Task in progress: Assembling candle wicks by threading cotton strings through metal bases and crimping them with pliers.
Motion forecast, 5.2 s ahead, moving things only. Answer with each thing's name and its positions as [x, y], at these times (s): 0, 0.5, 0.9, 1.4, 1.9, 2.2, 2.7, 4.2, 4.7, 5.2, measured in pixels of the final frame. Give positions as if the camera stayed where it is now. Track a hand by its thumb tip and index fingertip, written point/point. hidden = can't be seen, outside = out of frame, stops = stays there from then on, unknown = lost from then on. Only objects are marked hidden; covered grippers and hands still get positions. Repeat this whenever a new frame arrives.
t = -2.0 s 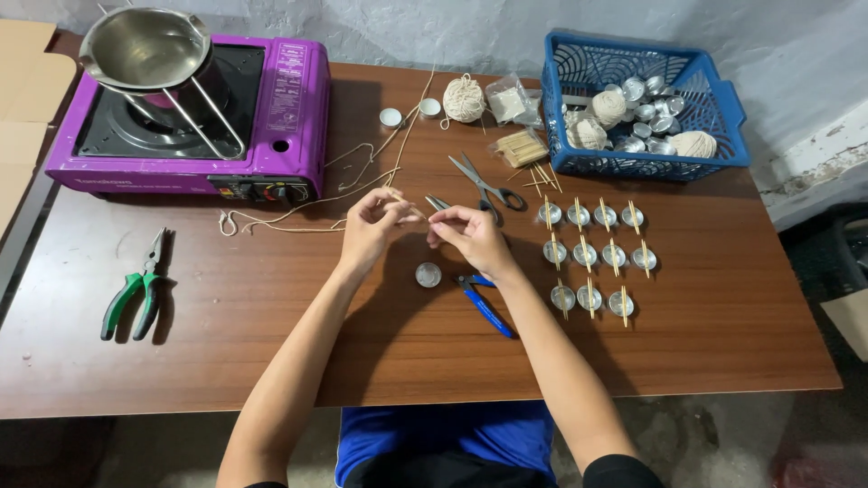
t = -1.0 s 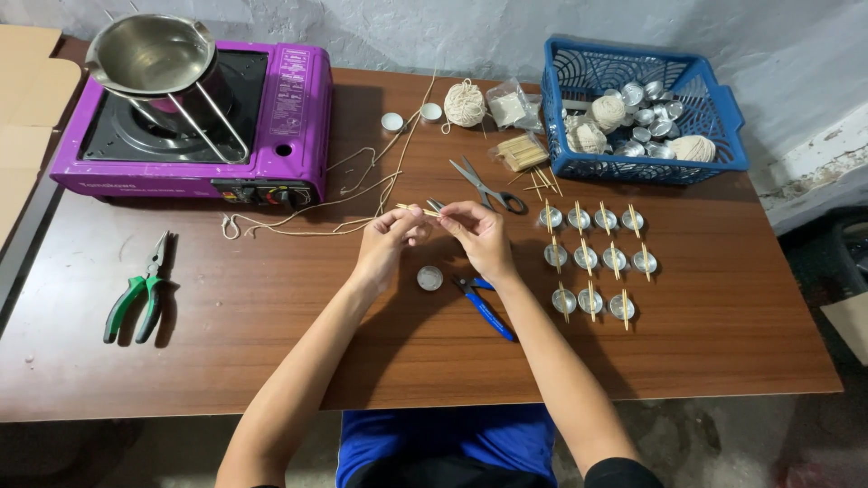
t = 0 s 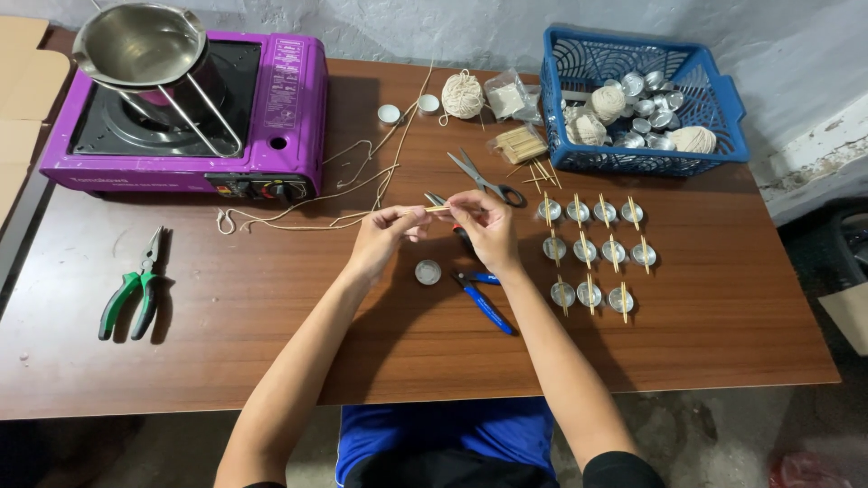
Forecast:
right hand: [447, 205]/[446, 200] [446, 207]/[444, 203] [447, 207]/[445, 206] [443, 215]/[437, 213] [448, 214]/[440, 208] [443, 215]/[444, 196] [440, 216]/[445, 200] [441, 212]/[438, 214] [440, 212]/[435, 215] [437, 223]/[438, 209]

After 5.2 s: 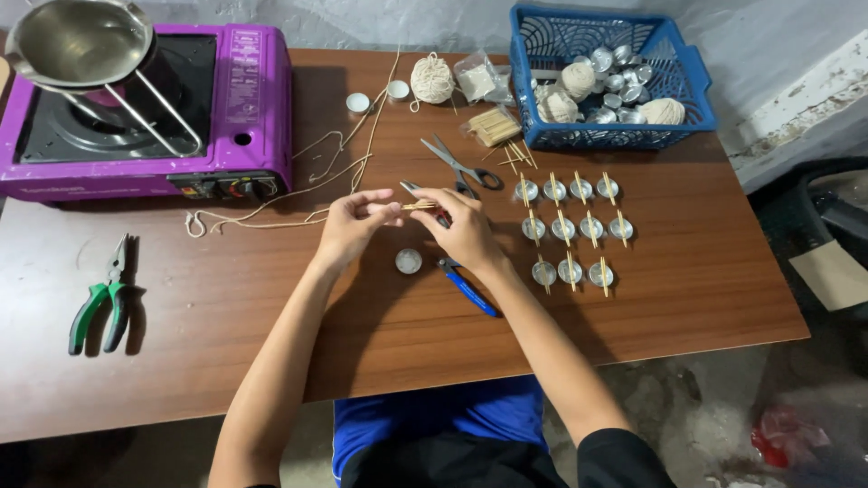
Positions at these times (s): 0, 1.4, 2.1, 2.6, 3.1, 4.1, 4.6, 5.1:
wooden stick wick holder: [419, 206] [409, 261] [407, 263] [408, 262] [408, 262] [431, 252] [606, 244] [645, 272]
aluminium tealight cup: [408, 260] [408, 260] [408, 260] [408, 260] [408, 260] [429, 254] [605, 245] [644, 272]
left hand: [401, 210]/[393, 193] [408, 250]/[402, 232] [407, 250]/[404, 232] [402, 245]/[398, 231] [385, 226]/[370, 231] [387, 218]/[370, 223] [399, 223]/[379, 223] [398, 213]/[376, 217]
right hand: [412, 210]/[411, 196] [408, 278]/[409, 279] [408, 279]/[408, 278] [429, 275]/[429, 259] [423, 283]/[418, 251] [440, 268]/[435, 244] [613, 262]/[617, 236] [649, 292]/[652, 269]

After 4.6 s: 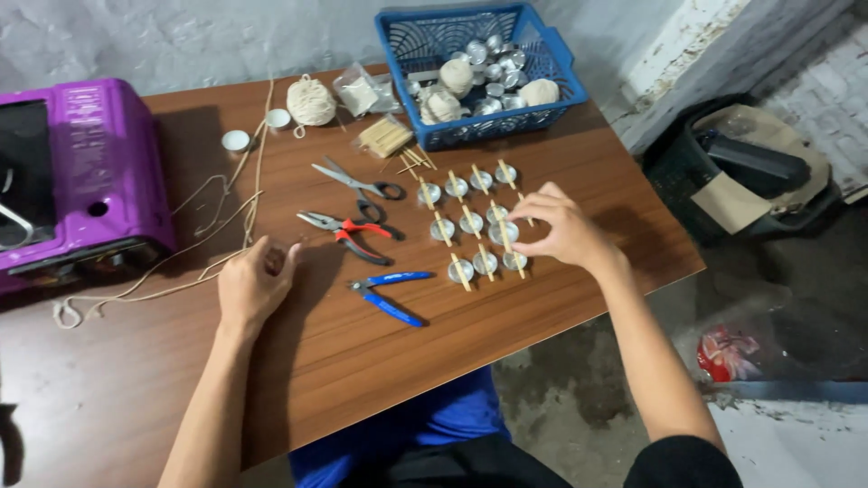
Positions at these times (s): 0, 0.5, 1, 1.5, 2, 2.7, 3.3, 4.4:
wooden stick wick holder: [503, 232] [551, 249] [546, 249] [542, 251] stops
aluminium tealight cup: [503, 233] [550, 249] [545, 249] [540, 251] stops
aluminium tealight cup: hidden hidden hidden hidden hidden hidden [477, 64] [315, 304]
left hand: [299, 254]/[279, 258] [296, 244]/[272, 252] [299, 252]/[279, 250] [299, 251]/[280, 248] [300, 250]/[278, 244] [296, 260]/[277, 265] [296, 245]/[276, 255] [273, 240]/[270, 233]
right hand: [512, 248]/[510, 222] [556, 267]/[556, 245] [555, 267]/[549, 241] [553, 268]/[545, 244] [568, 249]/[565, 226] [465, 90]/[465, 78] [476, 70]/[479, 73] [319, 317]/[309, 293]

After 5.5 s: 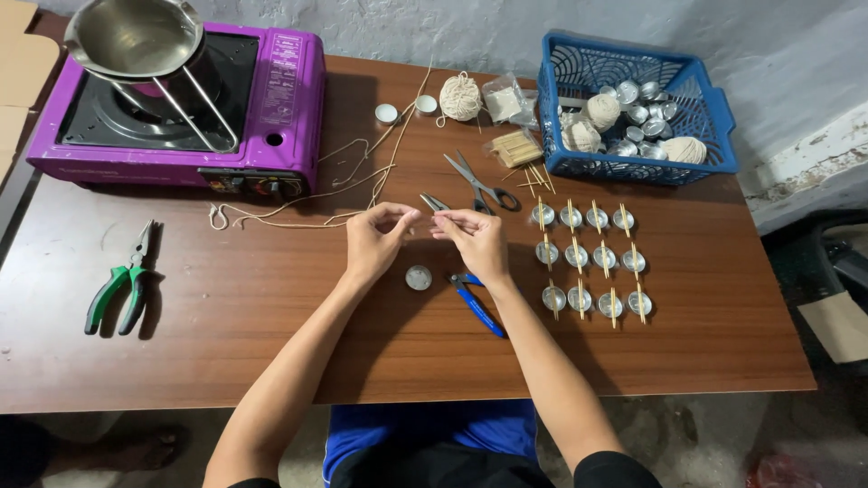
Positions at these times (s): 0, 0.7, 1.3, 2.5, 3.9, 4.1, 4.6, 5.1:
blue-handled flush cutters: [472, 296] [472, 296] [472, 296] [484, 283] [459, 244] [462, 244] [465, 247] [466, 252]
thin wire: [426, 217] [431, 218] [421, 194] [428, 194] [428, 229] stops
left hand: [421, 217]/[420, 214] [429, 220]/[424, 203] [417, 209]/[417, 197] [425, 214]/[419, 215] [437, 233]/[431, 230] [433, 229]/[429, 229] [430, 225]/[430, 226] [434, 227]/[432, 222]
right hand: [437, 218]/[434, 212] [440, 216]/[439, 210] [448, 255]/[458, 234] [485, 298]/[494, 292] [449, 245]/[458, 250] [451, 242]/[460, 245] [455, 245]/[460, 250] [453, 249]/[457, 255]

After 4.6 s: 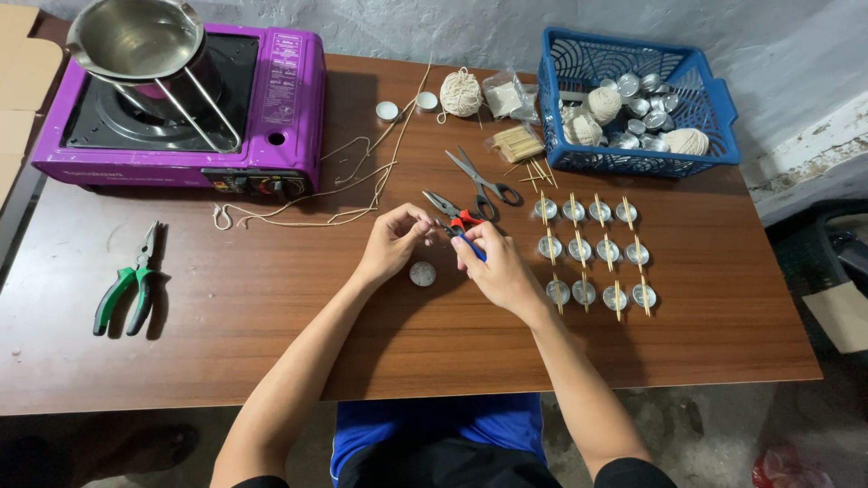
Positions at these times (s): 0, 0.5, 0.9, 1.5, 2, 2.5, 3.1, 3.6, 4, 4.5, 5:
left hand: [432, 221]/[433, 223] [436, 223]/[434, 218] [442, 228]/[432, 209] [437, 226]/[436, 217] [433, 220]/[433, 213] [435, 224]/[433, 216] [434, 225]/[432, 217] [425, 216]/[424, 210] [420, 212]/[419, 209] [428, 212]/[426, 208] [420, 206]/[417, 204]

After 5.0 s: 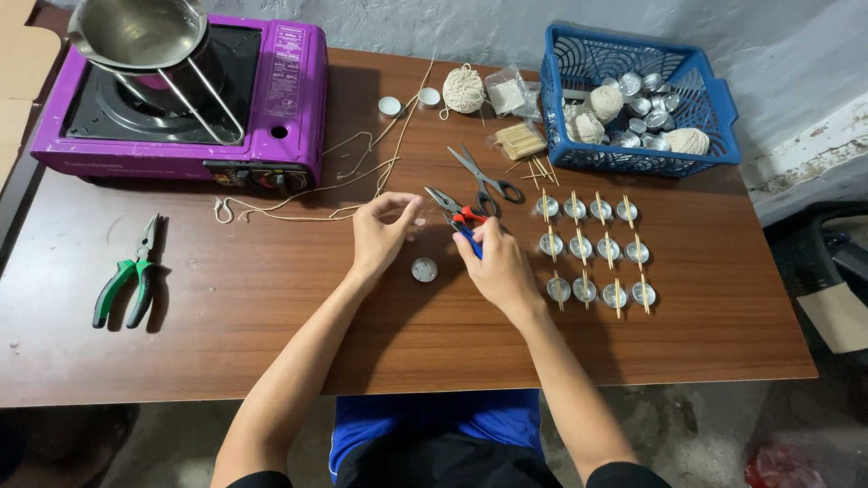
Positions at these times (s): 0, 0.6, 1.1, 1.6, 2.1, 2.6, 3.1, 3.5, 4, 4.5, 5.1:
blue-handled flush cutters: [468, 237] [461, 244] [465, 233] [467, 228] [463, 232] [460, 234] [472, 227] [458, 223] [456, 223] [452, 225] [449, 228]
right hand: [456, 237]/[476, 243] [459, 220]/[462, 236] [453, 230]/[467, 230] [452, 221]/[443, 204] [447, 225]/[442, 205] [455, 232]/[452, 238] [463, 225]/[465, 224] [449, 220]/[445, 229] [447, 218]/[445, 227] [444, 220]/[444, 230] [441, 223]/[440, 231]

